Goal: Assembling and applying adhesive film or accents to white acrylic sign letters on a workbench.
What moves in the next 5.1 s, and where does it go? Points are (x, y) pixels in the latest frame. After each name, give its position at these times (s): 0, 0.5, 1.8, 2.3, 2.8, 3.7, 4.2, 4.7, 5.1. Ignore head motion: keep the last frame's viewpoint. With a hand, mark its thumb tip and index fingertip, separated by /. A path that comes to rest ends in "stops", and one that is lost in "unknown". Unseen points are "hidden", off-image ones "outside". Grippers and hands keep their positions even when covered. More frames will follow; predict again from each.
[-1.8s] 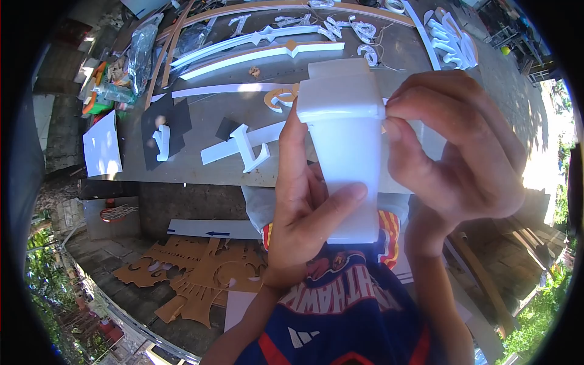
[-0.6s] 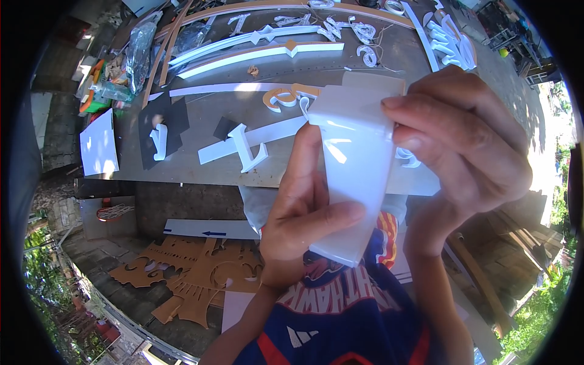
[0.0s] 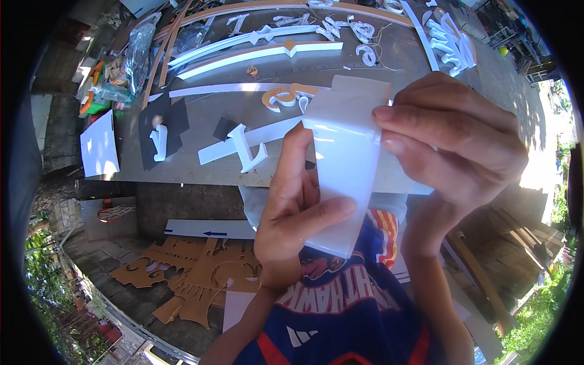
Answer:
large white acrylic letter: (345, 162) (336, 156) (330, 148) (333, 144) (314, 139) (323, 144) (307, 143) (290, 136) (296, 137)
brown backing paper strip: hidden hidden hidden hidden (351, 128) (365, 151) (351, 157) (345, 171) (359, 182)
left hand: (349, 201)/(318, 112) (349, 187)/(310, 101) (341, 180)/(297, 96) (346, 180)/(300, 94) (337, 189)/(288, 101) (330, 227)/(319, 123) (319, 222)/(309, 134) (299, 178)/(244, 112) (294, 190)/(257, 104)
right hand: (386, 159)/(396, 132) (370, 122)/(376, 95) (372, 119)/(391, 93) (375, 108)/(391, 97) (359, 139)/(376, 114) (371, 161)/(373, 159) (348, 157)/(356, 166) (366, 185)/(374, 193) (388, 195)/(395, 203)

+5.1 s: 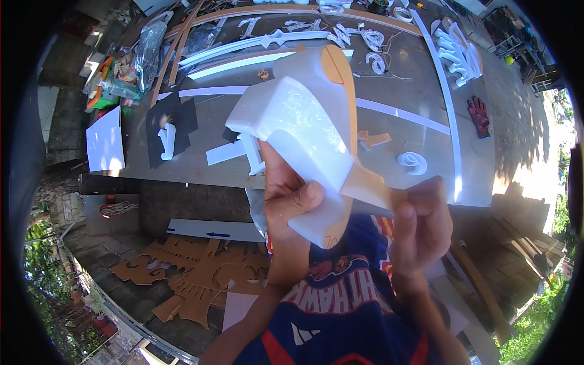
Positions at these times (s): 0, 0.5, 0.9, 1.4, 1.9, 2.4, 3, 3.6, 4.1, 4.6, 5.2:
large white acrylic letter: (312, 141) (334, 152) (317, 151) (280, 154) (233, 185) (236, 168) (255, 162) (292, 190) (321, 202) (337, 200) (326, 179)
brown backing paper strip: (370, 187) (397, 181) (387, 173) (370, 181) (374, 221) (353, 253) hidden hidden hidden hidden hidden
left hand: (310, 193)/(273, 108) (319, 202)/(308, 112) (309, 201)/(304, 119) (284, 204)/(286, 152) (282, 192)/(251, 187) (264, 194)/(243, 153) (273, 184)/(224, 133) (300, 174)/(282, 146) (337, 190)/(322, 158) (348, 187)/(335, 168) (321, 171)/(323, 147)
right hand: (397, 200)/(403, 208) (432, 157)/(442, 163) (419, 144)/(428, 151) (410, 161)/(418, 168) (407, 252)/(415, 246) (378, 321)/(380, 175) (330, 212)/(327, 183) (358, 182)/(363, 175) (365, 186)/(374, 182) (358, 183)/(371, 170) (365, 181)/(365, 157)

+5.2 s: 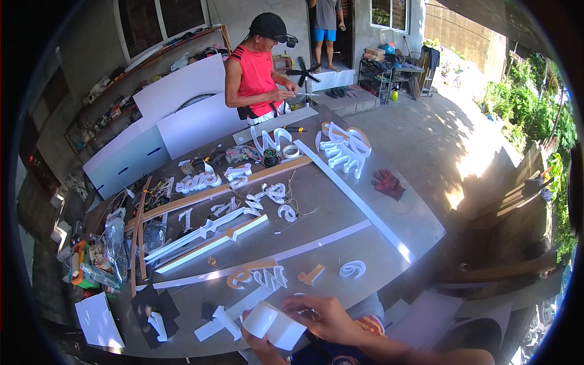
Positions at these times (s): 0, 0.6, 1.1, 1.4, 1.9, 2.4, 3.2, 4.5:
large white acrylic letter: (273, 326) (279, 318) (281, 318) (286, 316) (290, 312) (289, 314) (290, 314) (297, 317)
left hand: (271, 322)/(265, 307) (271, 321)/(260, 310) (271, 318)/(260, 310) (273, 318)/(266, 308) (275, 315)/(275, 302) (274, 317)/(272, 303) (277, 317)/(276, 306) (277, 322)/(276, 314)
right hand: (294, 317)/(287, 303) (294, 310)/(289, 296) (294, 312)/(288, 295) (295, 313)/(291, 291) (294, 309)/(300, 285) (293, 310)/(309, 288) (290, 314)/(289, 293) (298, 314)/(291, 309)

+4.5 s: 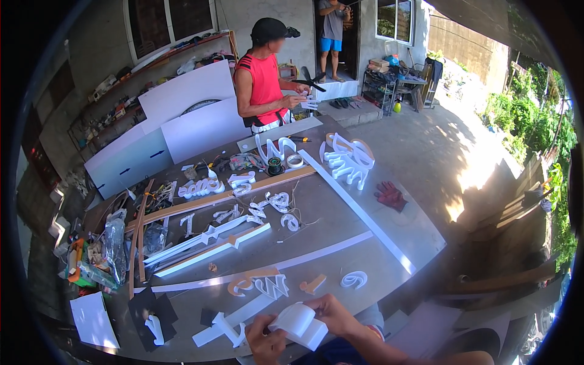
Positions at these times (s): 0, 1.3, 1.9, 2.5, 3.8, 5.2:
large white acrylic letter: (300, 325) (302, 316) (303, 318) (304, 314) (246, 300) (273, 297)
left hand: (280, 330)/(279, 322) (282, 323)/(285, 320) (281, 325)/(283, 320) (285, 323)/(287, 317) (262, 313)/(241, 291) (286, 312)/(263, 286)
right hand: (301, 322)/(294, 317) (297, 327)/(299, 316) (298, 324)/(299, 314) (298, 317)/(301, 307) (298, 314)/(296, 311) (307, 319)/(296, 316)

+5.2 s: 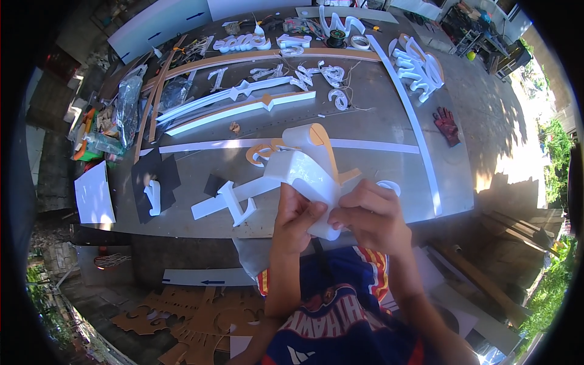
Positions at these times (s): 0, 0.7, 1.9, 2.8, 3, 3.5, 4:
large white acrylic letter: (310, 178) (312, 176) (324, 188) (285, 244) (295, 253) (300, 250) (301, 245)
left hand: (322, 204)/(299, 159) (319, 207)/(291, 159) (331, 224)/(316, 165) (310, 218)/(251, 215) (324, 207)/(257, 203) (365, 159)/(288, 150) (396, 122)/(313, 106)
right hand: (344, 222)/(336, 214) (362, 235)/(352, 220) (347, 242)/(351, 230) (331, 235)/(332, 218) (332, 232)/(329, 216) (330, 227)/(327, 214) (331, 220)/(326, 207)

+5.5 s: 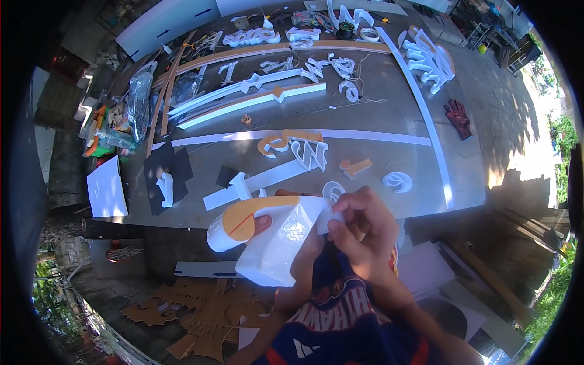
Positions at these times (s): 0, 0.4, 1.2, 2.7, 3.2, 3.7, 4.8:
large white acrylic letter: (274, 235) (275, 236) (285, 233) (334, 179) (329, 173) (322, 167) (368, 196)
left hand: (301, 211)/(245, 208) (305, 213)/(246, 207) (305, 212)/(255, 196) (341, 209)/(325, 164) (338, 198)/(319, 161) (334, 190)/(311, 154) (361, 223)/(361, 168)
right hand: (329, 225)/(337, 207) (334, 227)/(342, 212) (354, 213)/(344, 204) (422, 157)/(410, 174) (391, 169)/(389, 171) (390, 169)/(390, 178) (386, 207)/(396, 143)

